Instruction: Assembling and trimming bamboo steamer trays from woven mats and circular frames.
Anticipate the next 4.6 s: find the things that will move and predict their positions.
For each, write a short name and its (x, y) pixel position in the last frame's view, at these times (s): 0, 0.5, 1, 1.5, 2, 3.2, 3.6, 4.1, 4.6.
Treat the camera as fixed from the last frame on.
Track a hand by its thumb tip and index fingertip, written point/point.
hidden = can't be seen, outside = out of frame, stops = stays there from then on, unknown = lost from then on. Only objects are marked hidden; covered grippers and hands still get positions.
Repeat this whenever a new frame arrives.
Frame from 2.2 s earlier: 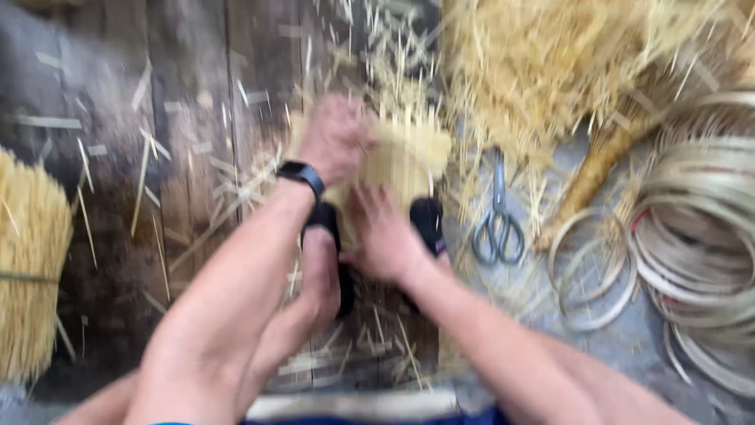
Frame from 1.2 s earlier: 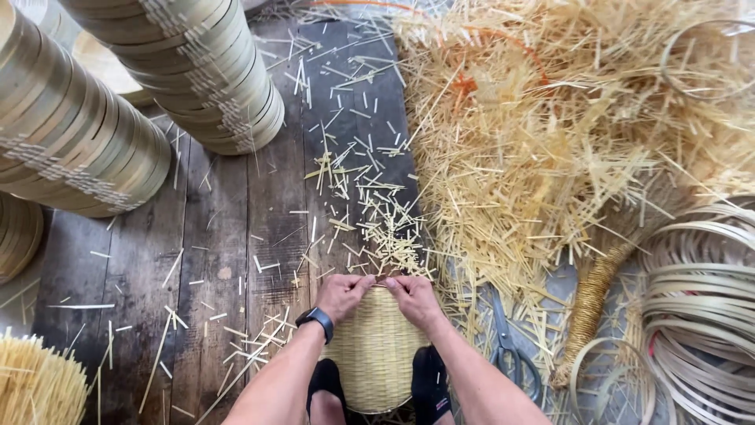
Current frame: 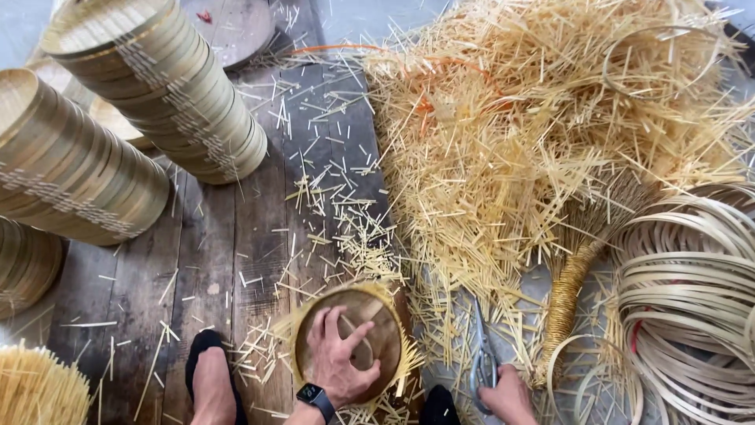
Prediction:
round woven bamboo tray: (350, 345) (354, 343) (370, 359) (367, 348) (363, 361) (361, 352) (363, 347) (367, 352) (372, 346)
round wooden mold: (353, 342) (357, 339) (372, 355) (370, 346) (366, 359) (364, 349) (364, 345) (369, 353) (375, 347)
large gray scissors: (483, 358) (463, 363) (444, 338) (442, 332) (440, 339) (437, 331) (435, 328) (428, 339) (429, 319)
left hand: (375, 368)/(371, 322) (376, 379)/(371, 319) (361, 376)/(386, 322) (372, 365)/(382, 311) (363, 378)/(385, 325) (379, 385)/(388, 358) (384, 382)/(370, 335) (383, 377)/(358, 320) (376, 375)/(380, 313)
right hand: (485, 391)/(499, 373) (452, 375)/(477, 367) (464, 345)/(474, 337) (442, 351)/(466, 335) (461, 345)/(468, 341) (454, 338)/(465, 335) (458, 339)/(464, 333) (441, 346)/(457, 333) (462, 330)/(459, 320)

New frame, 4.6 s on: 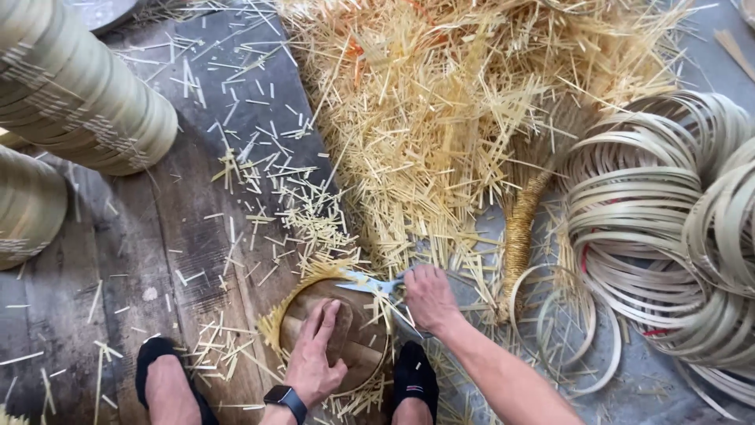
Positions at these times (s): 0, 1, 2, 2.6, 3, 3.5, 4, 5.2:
round woven bamboo tray: (330, 333) (321, 326) (327, 343) (321, 348) (321, 342) (333, 342) (333, 347) (341, 340)
round wooden mold: (334, 333) (325, 324) (329, 343) (323, 345) (324, 339) (337, 337) (336, 344) (342, 342)
large gray scissors: (387, 289) (398, 301) (373, 302) (384, 306) (383, 306) (402, 299) (387, 312) (445, 288)
left hand: (340, 361)/(333, 297) (358, 353)/(337, 307) (354, 362)/(346, 319) (341, 364)/(316, 301) (341, 364)/(321, 302) (345, 364)/(340, 302) (340, 371)/(348, 307) (336, 290)/(329, 291)
right hand: (421, 294)/(417, 285) (412, 305)/(423, 291) (411, 312)/(418, 295) (421, 299)/(426, 294) (411, 316)/(424, 299) (420, 306)/(429, 296) (417, 307)/(422, 296) (387, 315)/(388, 306)

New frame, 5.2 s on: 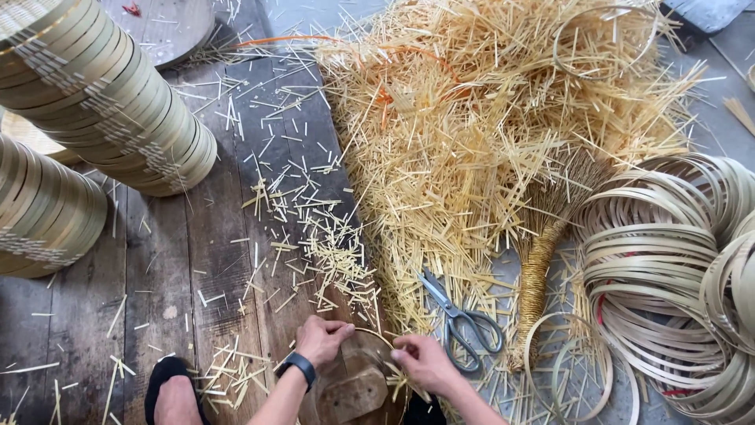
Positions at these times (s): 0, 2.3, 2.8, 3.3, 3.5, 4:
round woven bamboo tray: (352, 380) hidden (343, 357) (344, 345) (341, 354) (336, 356)
round wooden mold: (352, 382) hidden (343, 359) (345, 344) (342, 351) (357, 368)
right hand: (398, 355)/(400, 348) (437, 319)/(450, 304) (390, 365)/(393, 365) (383, 369)/(384, 366) (383, 369)/(391, 359) (361, 366)/(370, 345)

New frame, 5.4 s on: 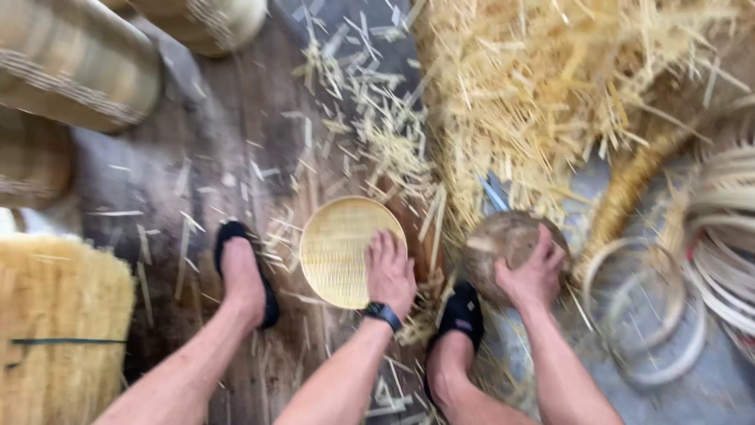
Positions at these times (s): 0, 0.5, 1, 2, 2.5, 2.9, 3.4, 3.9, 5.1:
round woven bamboo tray: (352, 253) (211, 114) (193, 125) (207, 96) stops
round wooden mold: (514, 256) (477, 269) (461, 232) outside outside outside hidden hidden hidden
square woven bamboo mat: hidden outside outside outside outside (155, 250) (343, 233) (354, 233) (370, 214)
bamboo hoop frame: (655, 327) (655, 327) (655, 327) (655, 327) (655, 327) (655, 327) (655, 327) (655, 327) outside
left hand: (410, 263)/(392, 237) (235, 173)/(243, 160) (224, 172)/(212, 153) (45, 173)/outside unknown

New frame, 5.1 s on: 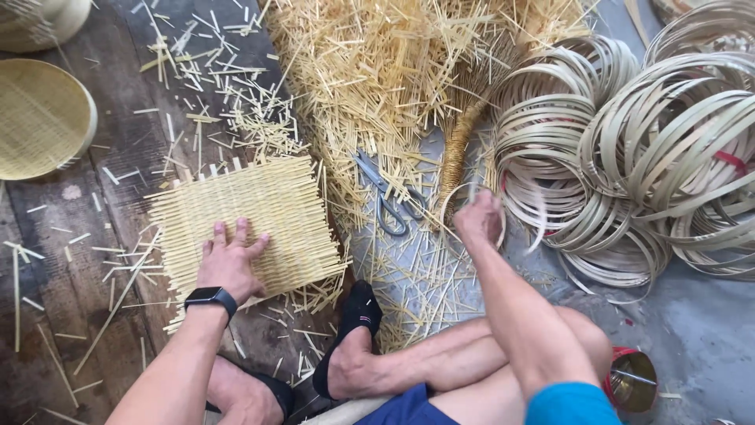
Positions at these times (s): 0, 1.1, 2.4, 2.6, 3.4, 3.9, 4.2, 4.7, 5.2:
square woven bamboo mat: (245, 230) (185, 266) (185, 266) (185, 266) (185, 266) (185, 266) (185, 266) (179, 236) (180, 220)
bamboo hoop frame: (507, 216) (309, 356) (229, 253) (229, 253) (236, 258) (239, 261) (237, 256) (247, 259) (244, 252)
left hand: (265, 296)/(269, 235) (201, 231)/(243, 285) (149, 251)/(153, 250) (168, 264)/(164, 261) (180, 273)/(175, 266) (185, 275)/(173, 268) (176, 267)/(171, 269) (227, 218)/(222, 204) (223, 208)/(232, 203)
right hand: (478, 213)/(481, 210) (252, 281)/(252, 281) (292, 227)/(293, 217) (286, 231)/(284, 214) (290, 226)/(294, 221) (290, 228)/(296, 223) (289, 224)/(295, 219) (228, 302)/(223, 254) (222, 285)/(222, 273)

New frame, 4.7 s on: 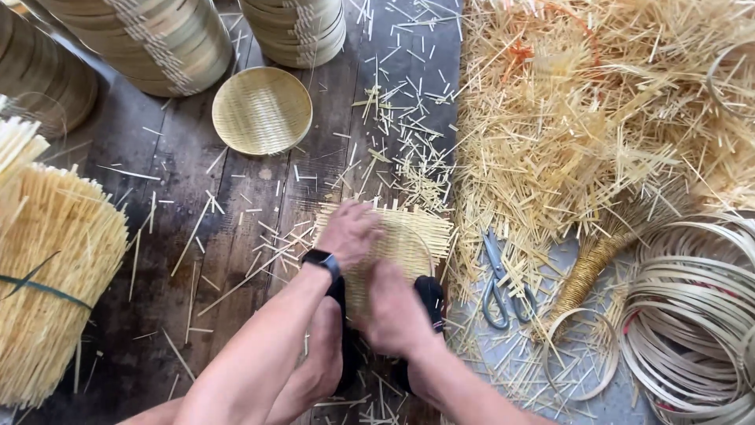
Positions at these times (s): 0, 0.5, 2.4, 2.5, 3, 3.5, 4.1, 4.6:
round wooden mold: hidden hidden (382, 247) (373, 262) (376, 263) (379, 273) (384, 274) (405, 274)
large gray scissors: (503, 281) (503, 281) (503, 281) (476, 306) (525, 276) (467, 316) (444, 299) (461, 284)
square woven bamboo mat: (387, 262) (389, 245) (381, 253) (384, 267) (413, 257) (413, 266) (429, 271) (457, 275)
bamboo hoop frame: (383, 277) (383, 271) (379, 251) (371, 267) (372, 265) (376, 276) (383, 276) (402, 278)
left hand: (379, 230)/(379, 215) (379, 220)/(386, 217) (402, 267)/(403, 233) (379, 281)/(390, 244) (353, 278)/(396, 257) (395, 299)/(356, 235) (397, 287)/(345, 232) (419, 304)/(382, 242)
right hand: (354, 310)/(368, 265) (356, 292)/(359, 281) unknown

